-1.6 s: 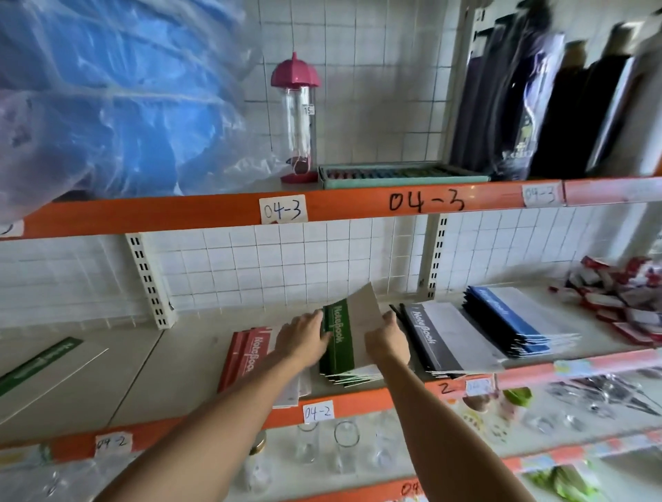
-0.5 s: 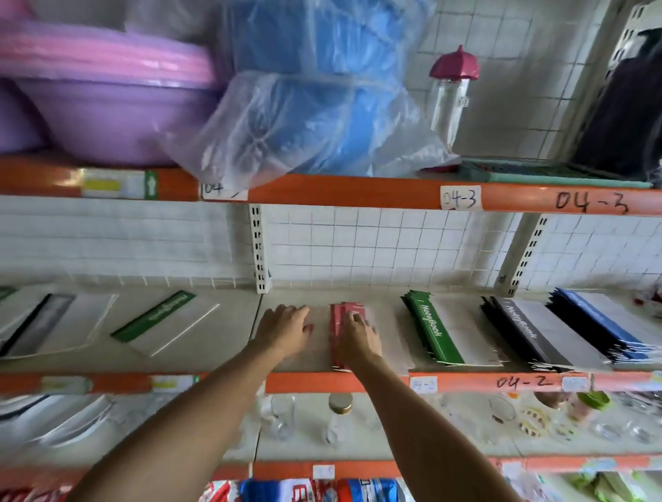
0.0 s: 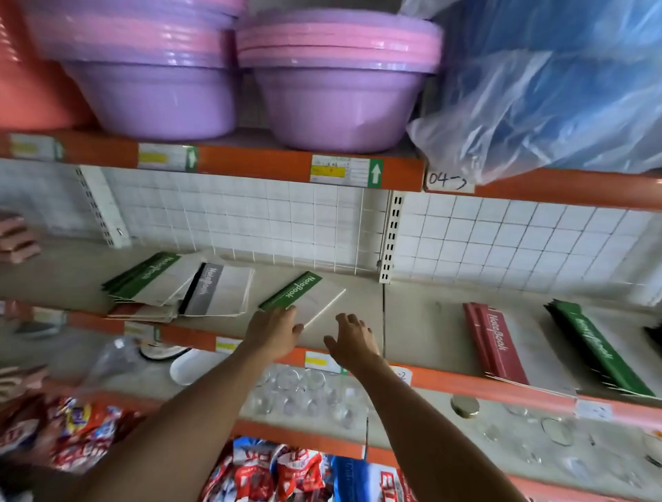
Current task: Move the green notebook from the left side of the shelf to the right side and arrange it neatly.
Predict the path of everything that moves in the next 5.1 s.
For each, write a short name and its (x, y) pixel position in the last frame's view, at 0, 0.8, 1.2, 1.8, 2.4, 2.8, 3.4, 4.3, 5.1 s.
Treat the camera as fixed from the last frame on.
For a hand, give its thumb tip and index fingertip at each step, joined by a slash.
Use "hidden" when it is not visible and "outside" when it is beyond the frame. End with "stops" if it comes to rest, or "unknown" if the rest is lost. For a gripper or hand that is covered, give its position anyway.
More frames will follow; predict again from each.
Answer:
green and white notebook: (305, 298) (301, 292) (294, 297) (288, 308) (287, 308) (289, 304) (395, 314) (521, 336) (632, 342)
gray notebook with black spine: (219, 290) (222, 286) (246, 288) (256, 289) (255, 292) (264, 291) (352, 289) (450, 310) (507, 302)
left hand: (302, 324)/(294, 316) (235, 292)/(219, 285) (257, 294)/(229, 272) (257, 299)/(230, 274) (251, 304)/(224, 283) (235, 292)/(226, 275) (322, 284)/(324, 263) (432, 301)/(426, 288) (515, 299)/(507, 287)
right hand: (327, 336)/(338, 321) (264, 294)/(273, 289) (266, 292)/(303, 277) (286, 301)/(314, 298) (287, 309)/(309, 309) (300, 314)/(310, 304) (423, 333)/(426, 311) (552, 357)/(555, 342) outside

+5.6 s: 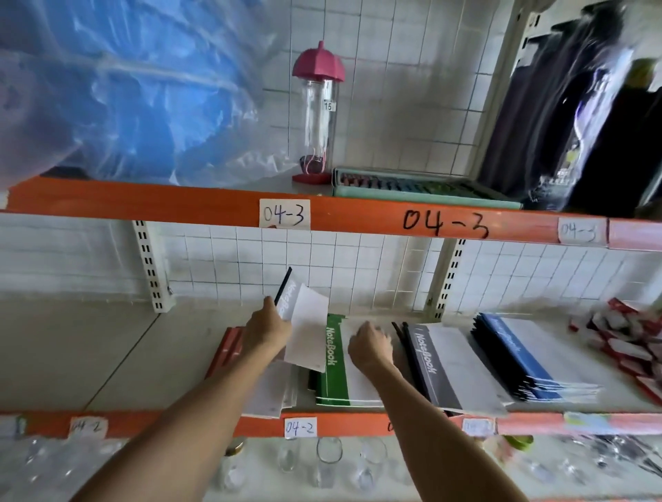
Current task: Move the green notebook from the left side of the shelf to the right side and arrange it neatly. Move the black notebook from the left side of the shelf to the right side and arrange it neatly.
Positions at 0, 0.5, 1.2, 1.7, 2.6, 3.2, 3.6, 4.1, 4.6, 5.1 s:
green and white notebook: (357, 362) (344, 353) stops
gray notebook with black spine: (303, 323) (358, 326) (433, 361) (433, 361) (443, 344) stops
left hand: (278, 320)/(272, 307) (336, 327)/(328, 312) (411, 345)/(400, 321) (423, 345)/(407, 322) (246, 373)/(234, 340) (112, 354)/(108, 339) (11, 351)/(7, 344) outside outside outside
right hand: (360, 339)/(362, 340) (381, 332)/(380, 329) (460, 358)/(478, 348) (448, 354)/(451, 327) (260, 379)/(278, 338) (130, 363)/(155, 333) (41, 353)/(66, 326) outside outside outside

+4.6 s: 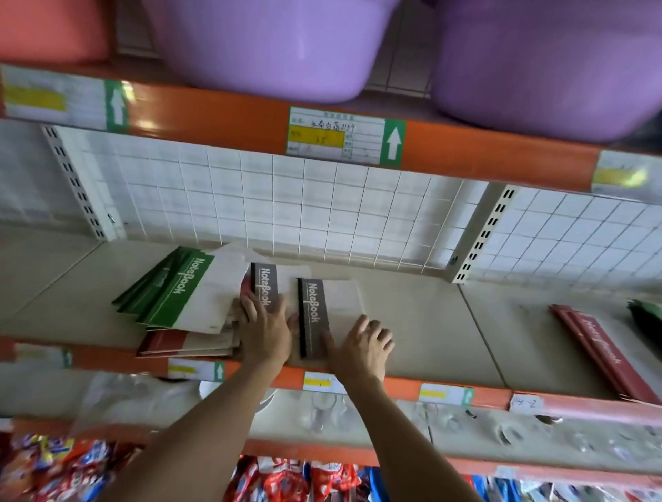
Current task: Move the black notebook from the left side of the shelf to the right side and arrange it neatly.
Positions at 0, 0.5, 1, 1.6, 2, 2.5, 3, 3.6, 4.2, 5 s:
gray notebook with black spine: (329, 316) (335, 318) (338, 311) (348, 311) (427, 369) outside outside outside outside outside
gray notebook with black spine: (277, 290) (285, 296) (293, 296) (302, 293) (400, 309) outside outside outside outside outside
left hand: (290, 318)/(274, 304) (292, 328)/(269, 309) (302, 319)/(280, 304) (283, 322)/(282, 302) (363, 331)/(365, 322) outside/(398, 484) outside outside outside outside
right hand: (323, 334)/(358, 336) (326, 338)/(368, 333) (327, 332)/(365, 330) (354, 329)/(371, 330) (409, 391)/(427, 388) outside outside outside outside outside

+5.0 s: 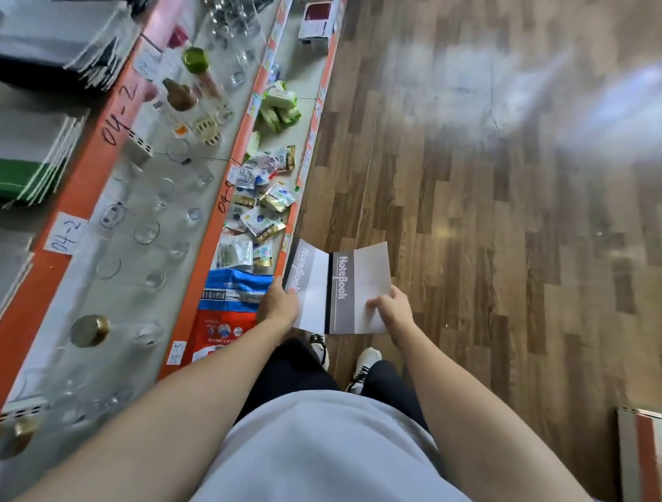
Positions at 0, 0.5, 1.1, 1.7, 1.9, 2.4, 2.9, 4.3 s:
gray notebook with black spine: (359, 290) (364, 201) (315, 134) (275, 117) (268, 128) (245, 109) (199, 53) (76, 23)
gray notebook with black spine: (307, 286) (339, 243) (308, 202) (273, 239) (271, 253) (213, 252) (128, 214) (77, 180)
left hand: (288, 286)/(281, 277) (304, 211)/(298, 209) (267, 152)/(263, 155) (253, 168)/(246, 180) (257, 179)/(251, 190) (231, 176)/(222, 186) (154, 129)/(150, 140) (28, 44)/(7, 59)
right hand: (373, 302)/(373, 289) (376, 206)/(376, 197) (329, 134)/(327, 128) (284, 108)/(280, 111) (279, 119)/(271, 121) (261, 93)/(251, 107) (226, 48)/(213, 50) outside

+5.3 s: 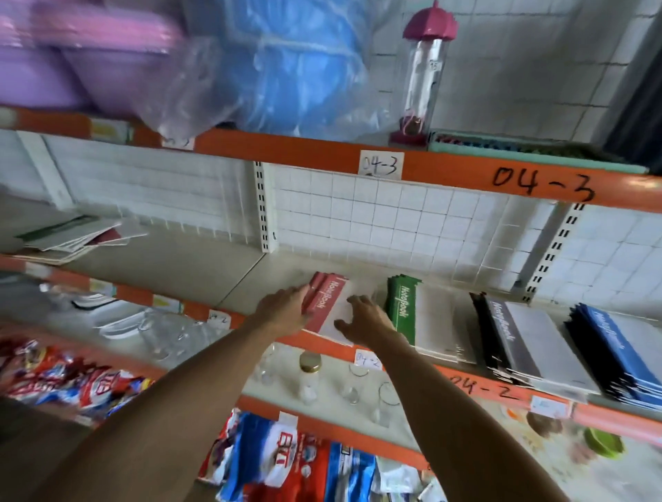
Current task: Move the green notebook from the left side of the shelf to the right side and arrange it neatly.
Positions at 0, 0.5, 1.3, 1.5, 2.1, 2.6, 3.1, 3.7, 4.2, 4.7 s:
green and white notebook: (70, 232) (70, 232) (70, 232) (70, 232) (65, 231) (135, 248) (141, 251) (134, 247) (138, 251) (179, 255)
red and white notebook: (116, 232) (116, 232) (116, 232) (116, 232) (113, 232) (174, 253) (181, 256) (171, 262) (188, 266) (234, 277)
fanned stack of green notebooks: hidden hidden (32, 226) (32, 226) (32, 226) (110, 237) (132, 243) stops
left hand: (318, 312)/(310, 285) (232, 281)/(227, 266) (138, 241)/(133, 228) (111, 237)/(106, 232) (81, 231)/(82, 234) (146, 243)/(156, 238) (153, 249)/(149, 239) (151, 256)/(138, 218) (147, 234)/(154, 229) (194, 240)/(201, 235)
right hand: (334, 321)/(349, 299) (244, 287)/(261, 271) (152, 253)/(171, 241) (124, 250)/(143, 238) (105, 254)/(108, 237) (166, 264)/(172, 261) (161, 255)/(180, 252) (148, 259)/(198, 259) (185, 269)/(196, 266) (238, 276)/(249, 279)

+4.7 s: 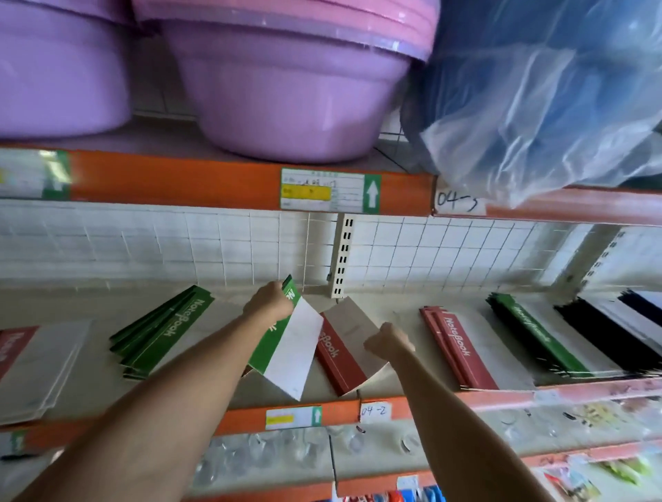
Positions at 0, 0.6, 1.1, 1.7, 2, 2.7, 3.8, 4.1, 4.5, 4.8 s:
green and white notebook: (284, 338) (366, 329) (422, 333) (486, 348) (546, 340) (613, 344) (509, 314) stops
red and white notebook: (350, 345) (414, 322) (472, 345) (477, 349) stops
green and white notebook: (181, 333) (181, 333) (181, 333) (181, 333) (181, 333) (181, 333) (181, 333) (181, 333) (191, 331) (219, 341)
red and white notebook: hidden (267, 344) (267, 344) (267, 344) (267, 344) (267, 344) (267, 344) (267, 344) (260, 340) (282, 340)
left hand: (286, 309)/(285, 298) (343, 300)/(337, 288) (392, 306)/(390, 300) (451, 316)/(442, 306) (505, 314)/(483, 305) (547, 327)/(533, 308) (333, 353)/(318, 334) (262, 349)/(252, 329) (231, 346)/(209, 334) (243, 343)/(235, 337)
right hand: (368, 343)/(372, 342) (441, 325)/(437, 318) (505, 355)/(508, 346) (493, 335)/(493, 349) (553, 343)/(550, 336) (592, 342)/(596, 332) (361, 364)/(364, 341) (298, 367)/(303, 342) (253, 363)/(252, 341) (286, 363)/(293, 357)

